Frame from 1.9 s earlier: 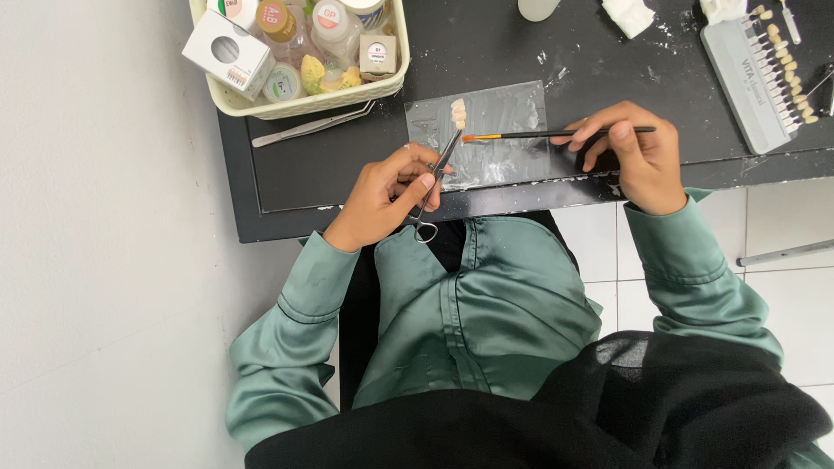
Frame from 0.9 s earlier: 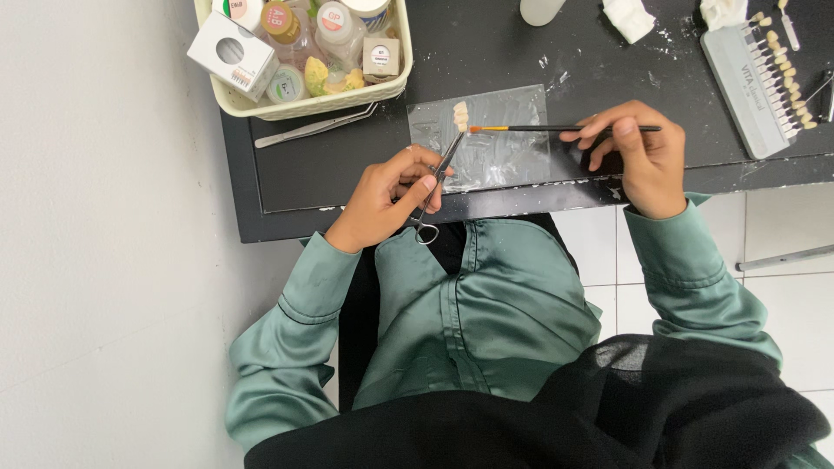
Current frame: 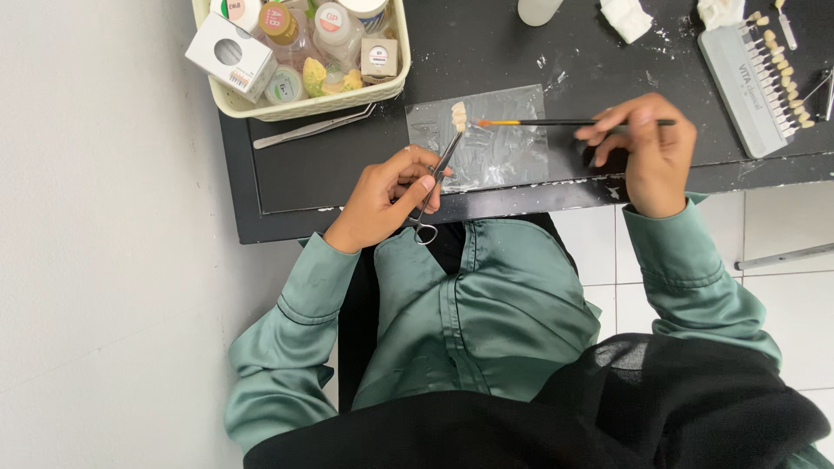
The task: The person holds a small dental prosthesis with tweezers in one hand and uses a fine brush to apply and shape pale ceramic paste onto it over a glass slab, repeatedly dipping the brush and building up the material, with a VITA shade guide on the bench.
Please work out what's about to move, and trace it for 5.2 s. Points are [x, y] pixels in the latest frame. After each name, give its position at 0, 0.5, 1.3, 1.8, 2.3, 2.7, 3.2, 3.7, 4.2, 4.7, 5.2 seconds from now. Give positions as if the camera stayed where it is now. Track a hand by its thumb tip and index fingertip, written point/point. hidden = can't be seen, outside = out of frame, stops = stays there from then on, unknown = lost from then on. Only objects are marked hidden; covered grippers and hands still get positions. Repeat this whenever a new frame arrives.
thin black brush with orange tip: [576, 122] [570, 125] [588, 125] [579, 126] [579, 126] [566, 128] [564, 123] [565, 131] [567, 133] [574, 142] [556, 144]
small cream dental prosthesis: [459, 116] [459, 116] [457, 116] [457, 117] [457, 117] [458, 117] [457, 115] [455, 118] [450, 121] [442, 124] [440, 124]
right hand: [644, 108]/[615, 124] [631, 114]/[601, 132] [660, 98]/[617, 129] [645, 105]/[604, 128] [647, 107]/[606, 130] [624, 115]/[591, 133] [633, 111]/[594, 127] [632, 114]/[591, 135] [637, 119]/[591, 138] [648, 120]/[596, 146] [620, 128]/[576, 151]

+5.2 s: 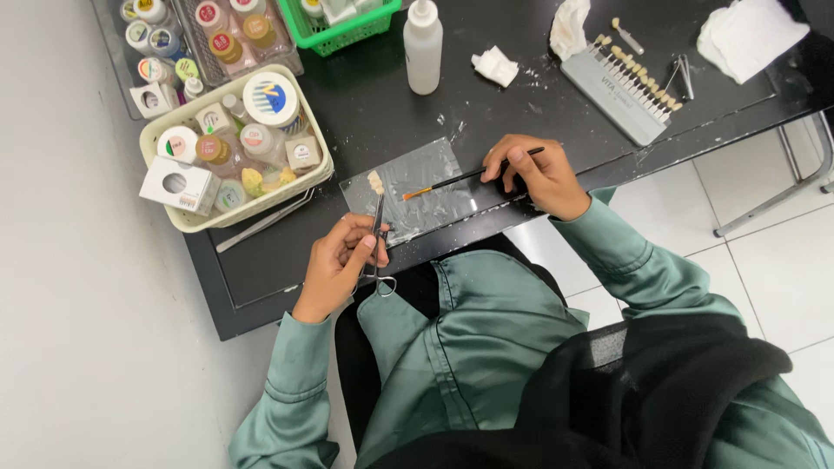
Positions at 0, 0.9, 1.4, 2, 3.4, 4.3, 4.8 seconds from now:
thin black brush with orange tip: [472, 173] [471, 168] [481, 158] [483, 158] [486, 142] [482, 148] [493, 144]
metal ring-handled forceps: [377, 240] [377, 237] [375, 237] [375, 234] [375, 222] stops
small cream dental prosthesis: [375, 182] [375, 180] [376, 181] [377, 177] [380, 160] stops
left hand: [372, 240]/[381, 231] [373, 238]/[381, 229] [372, 237]/[381, 228] [371, 233]/[381, 224] [372, 220]/[380, 212] stops
right hand: [514, 147]/[492, 174] [512, 144]/[497, 161] [524, 140]/[515, 147] [538, 136]/[515, 146] [537, 108]/[522, 130] [530, 111]/[516, 134] [543, 104]/[527, 133]

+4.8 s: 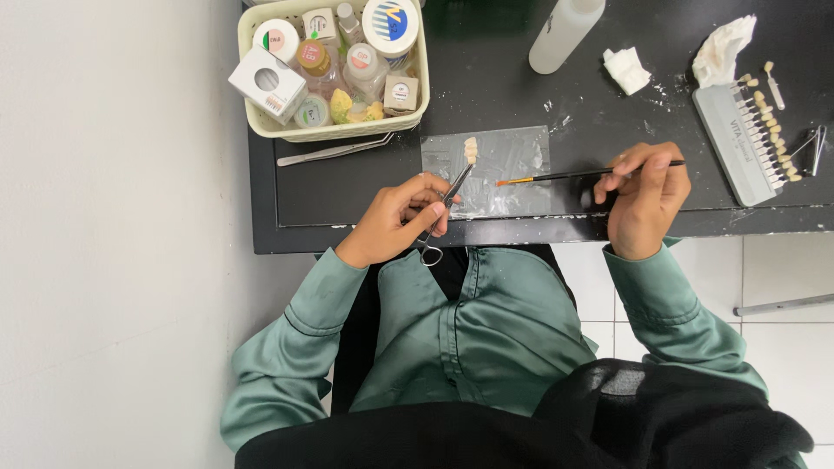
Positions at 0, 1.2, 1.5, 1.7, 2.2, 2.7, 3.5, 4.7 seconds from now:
thin black brush with orange tip: [590, 173] [588, 170] [563, 171] [579, 164] [578, 169] [607, 171] [566, 175] [590, 176]
right hand: [666, 154]/[631, 175] [659, 157]/[629, 168] [625, 162]/[598, 173] [655, 160]/[618, 166] [651, 161]/[613, 170] [706, 171]/[651, 171] [636, 170]/[596, 176] [668, 171]/[622, 181]

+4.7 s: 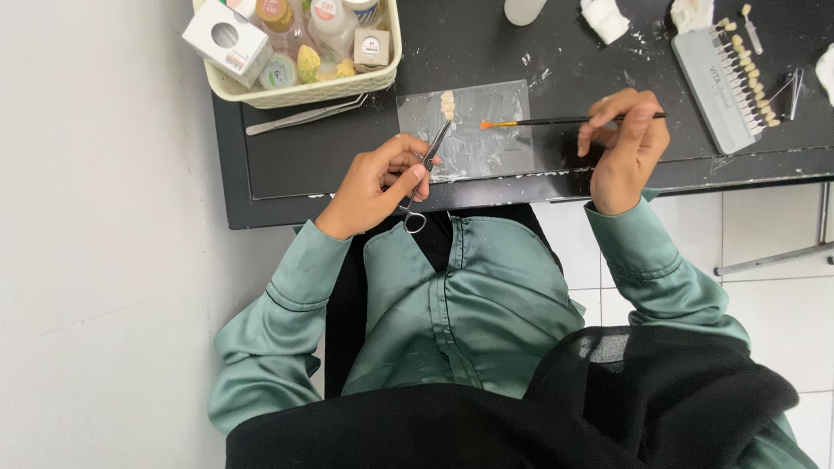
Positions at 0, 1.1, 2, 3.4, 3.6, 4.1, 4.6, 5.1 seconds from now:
thin black brush with orange tip: [573, 120] [551, 112] [567, 106] [544, 105] [561, 100] [568, 94] stops
right hand: [649, 107]/[605, 124] [616, 101]/[581, 118] [645, 99]/[603, 109] [609, 94]/[575, 111] [635, 90]/[596, 102] [642, 84]/[601, 102] stops

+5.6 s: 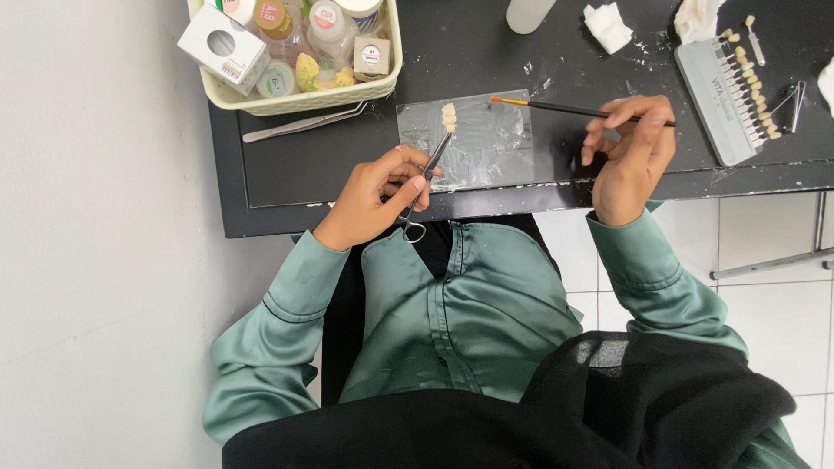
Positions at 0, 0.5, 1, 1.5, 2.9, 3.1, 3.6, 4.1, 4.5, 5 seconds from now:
thin black brush with orange tip: [581, 111] [544, 118] [540, 118] [537, 114] [563, 121] [568, 123] [557, 119] [574, 136] [576, 124] [567, 128]
right hand: [663, 110]/[619, 125] [612, 114]/[576, 128] [604, 114]/[570, 127] [599, 112]/[567, 125] [637, 111]/[595, 127] [647, 114]/[603, 130] [630, 117]/[588, 127] [656, 119]/[605, 138] [659, 114]/[611, 127] [642, 115]/[595, 127]

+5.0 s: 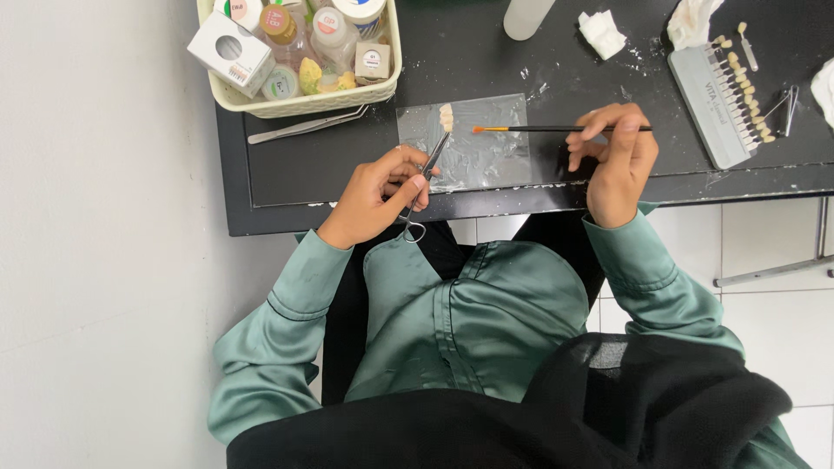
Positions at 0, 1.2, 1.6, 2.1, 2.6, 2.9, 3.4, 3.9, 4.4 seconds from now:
right hand: [634, 115]/[590, 128] [623, 117]/[582, 127] [637, 120]/[592, 130] [648, 118]/[600, 136] [641, 115]/[598, 134] [626, 110]/[591, 131] [616, 108]/[590, 119] [599, 110]/[583, 113] [600, 107]/[586, 107]

